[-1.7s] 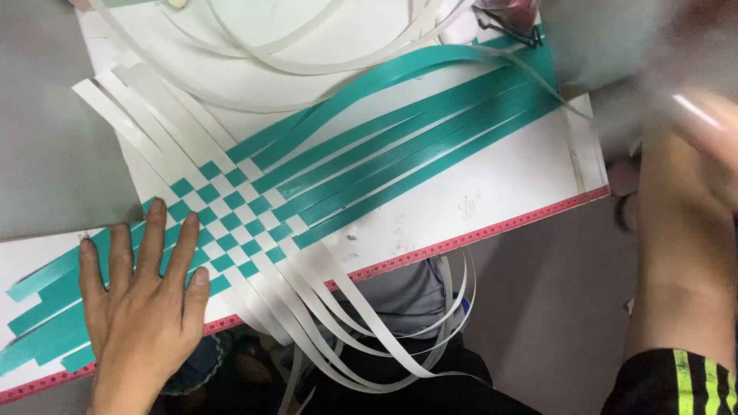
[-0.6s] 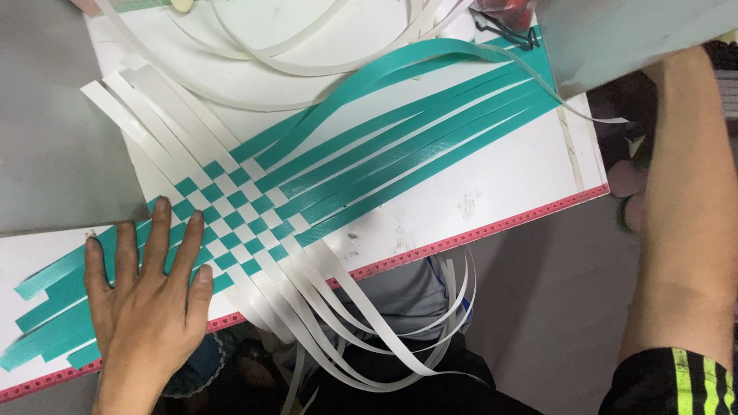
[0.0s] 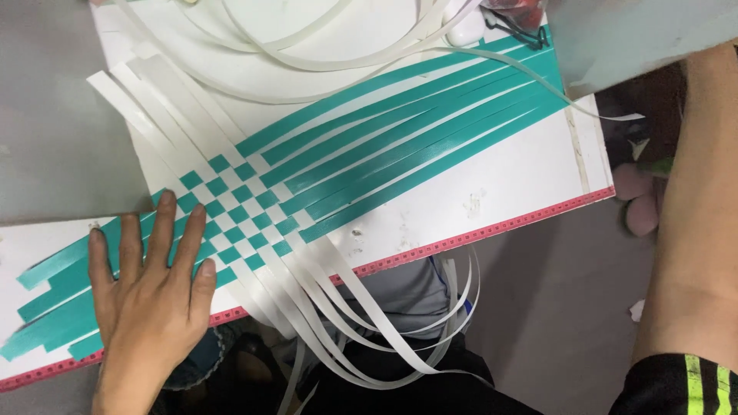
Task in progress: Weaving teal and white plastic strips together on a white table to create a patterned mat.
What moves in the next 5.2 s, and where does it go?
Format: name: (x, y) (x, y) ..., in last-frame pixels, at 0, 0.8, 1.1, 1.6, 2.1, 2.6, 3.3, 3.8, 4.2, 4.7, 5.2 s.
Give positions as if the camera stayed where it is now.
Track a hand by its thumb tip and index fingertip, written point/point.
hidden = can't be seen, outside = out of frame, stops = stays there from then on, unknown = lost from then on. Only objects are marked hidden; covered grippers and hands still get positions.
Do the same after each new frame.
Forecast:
white plastic strip: (363, 300) (363, 300) (356, 290) (355, 295) (353, 293) (352, 298) (337, 304) (333, 301) (336, 305) (352, 306) (360, 303)
left hand: (212, 264)/(199, 209) (209, 268)/(199, 215) (209, 265)/(192, 213) (198, 270)/(188, 227) (183, 272)/(176, 246) (204, 301)/(196, 295) (246, 276)/(236, 240) (242, 278)/(233, 240) (247, 280)/(237, 238) (308, 237)/(279, 190) (307, 237)/(279, 187)
right hand: (656, 164)/(658, 149) (515, 223)/(515, 191) (341, 309)/(307, 256) (341, 308)/(305, 262) (338, 298)/(304, 263) (346, 284)/(320, 261) (324, 291)/(300, 271) (295, 252)/(276, 230) (296, 253)/(277, 233) (359, 325)/(360, 301) (365, 322)/(379, 345)

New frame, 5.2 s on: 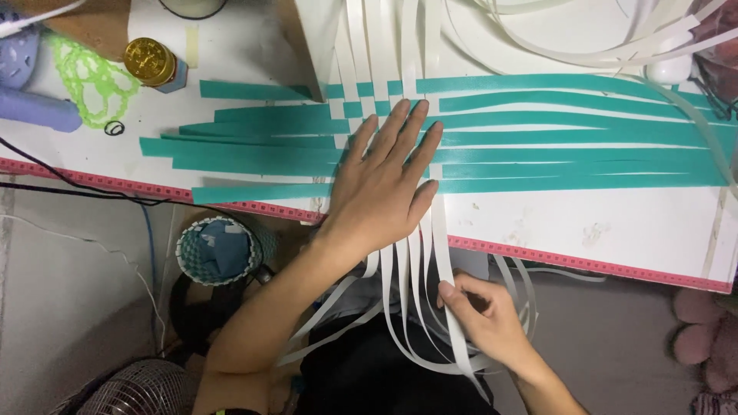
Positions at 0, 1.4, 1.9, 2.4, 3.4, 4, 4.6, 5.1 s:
white plastic strip: hidden (587, 65) (667, 140) outside (552, 298) (659, 287) (627, 323) (587, 327)
left hand: (438, 180)/(441, 122) (447, 195)/(438, 128) (446, 193)/(438, 127) (443, 194)/(444, 130) (439, 183)/(462, 148) stops
right hand: (443, 284)/(443, 312) (476, 33)/(490, 40) unknown

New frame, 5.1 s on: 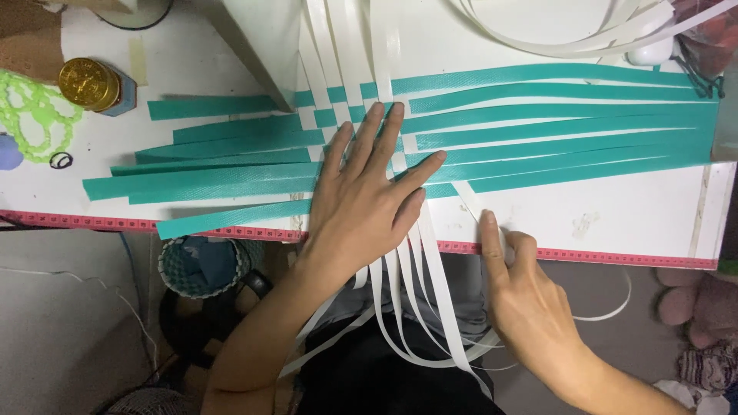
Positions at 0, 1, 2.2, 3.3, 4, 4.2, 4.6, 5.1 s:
white plastic strip: (582, 319) (613, 310) (497, 269) (495, 257) (506, 239) (490, 241) (481, 242) (473, 230)
left hand: (424, 188)/(445, 147) (423, 191)/(436, 142) (425, 185)/(418, 127) stops
right hand: (511, 289)/(489, 216) (547, 260)/(521, 189) (490, 230)/(476, 181) (466, 247)/(473, 192) (481, 220)/(493, 167) (496, 235)/(481, 167) (488, 217)/(478, 158) (464, 229)/(483, 186)

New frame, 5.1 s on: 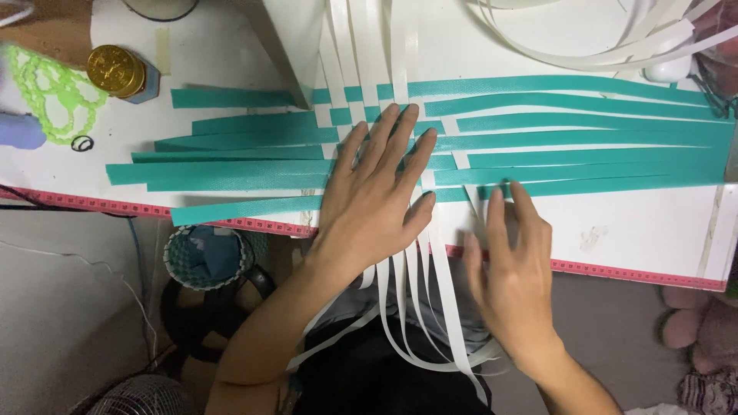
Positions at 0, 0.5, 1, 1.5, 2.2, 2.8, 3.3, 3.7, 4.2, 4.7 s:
white plastic strip: (482, 236) (490, 264) (470, 265) (481, 261) (471, 249) (460, 238) (466, 236) (463, 246) (457, 243) (455, 246)
left hand: (435, 189)/(433, 129) (433, 190)/(433, 129) (436, 183)/(431, 134) (430, 162)/(439, 104) (439, 158)/(435, 99) (441, 161)/(448, 104) (434, 160)/(445, 104) (447, 159)/(442, 104) (456, 179)/(443, 101) (454, 168)/(444, 101)
right hand: (473, 235)/(495, 193) (502, 285)/(484, 311) (465, 285)/(464, 300) (479, 280)/(489, 289) (469, 256)/(475, 261) (454, 221)/(465, 234) (449, 253)/(460, 207) (511, 316)/(472, 249) (456, 303)/(460, 247) (480, 308)/(466, 255)

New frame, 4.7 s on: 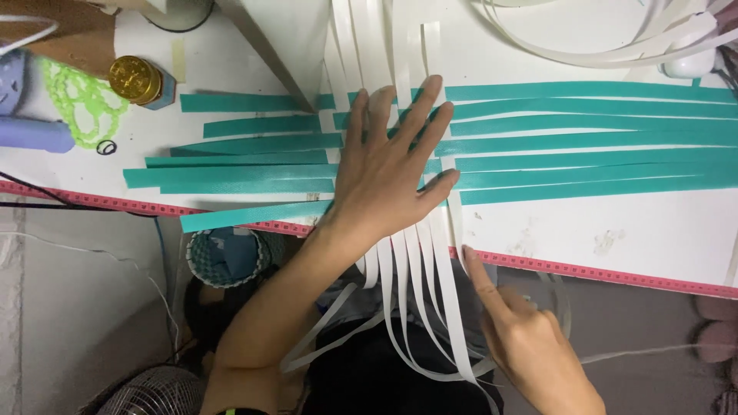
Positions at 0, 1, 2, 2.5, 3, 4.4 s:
white plastic strip: (462, 248) (455, 242) (453, 244) (453, 244) (450, 245) (457, 264)
left hand: (459, 170)/(448, 103) (463, 187)/(453, 107) (460, 191)/(459, 128) (459, 191)/(458, 128) stops
right hand: (487, 311)/(472, 257) (456, 273)/(456, 236) (460, 274)/(461, 232) (458, 274)/(459, 232) (456, 270)/(455, 227) outside

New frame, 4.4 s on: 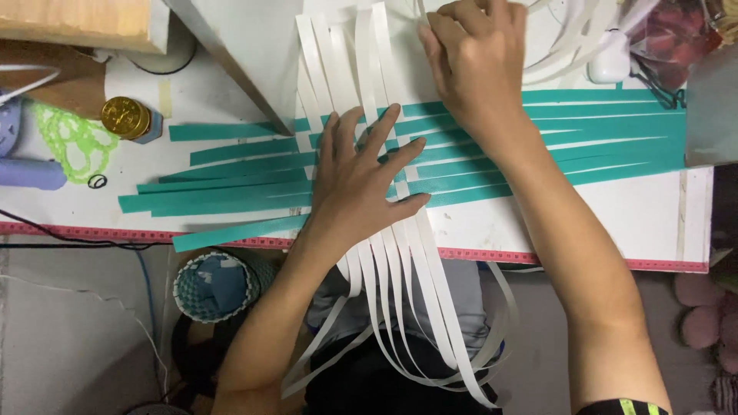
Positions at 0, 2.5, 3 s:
white plastic strip: (424, 17) (629, 64) hidden
right hand: (426, 20)/(436, 29) (594, 11)/(601, 11) unknown

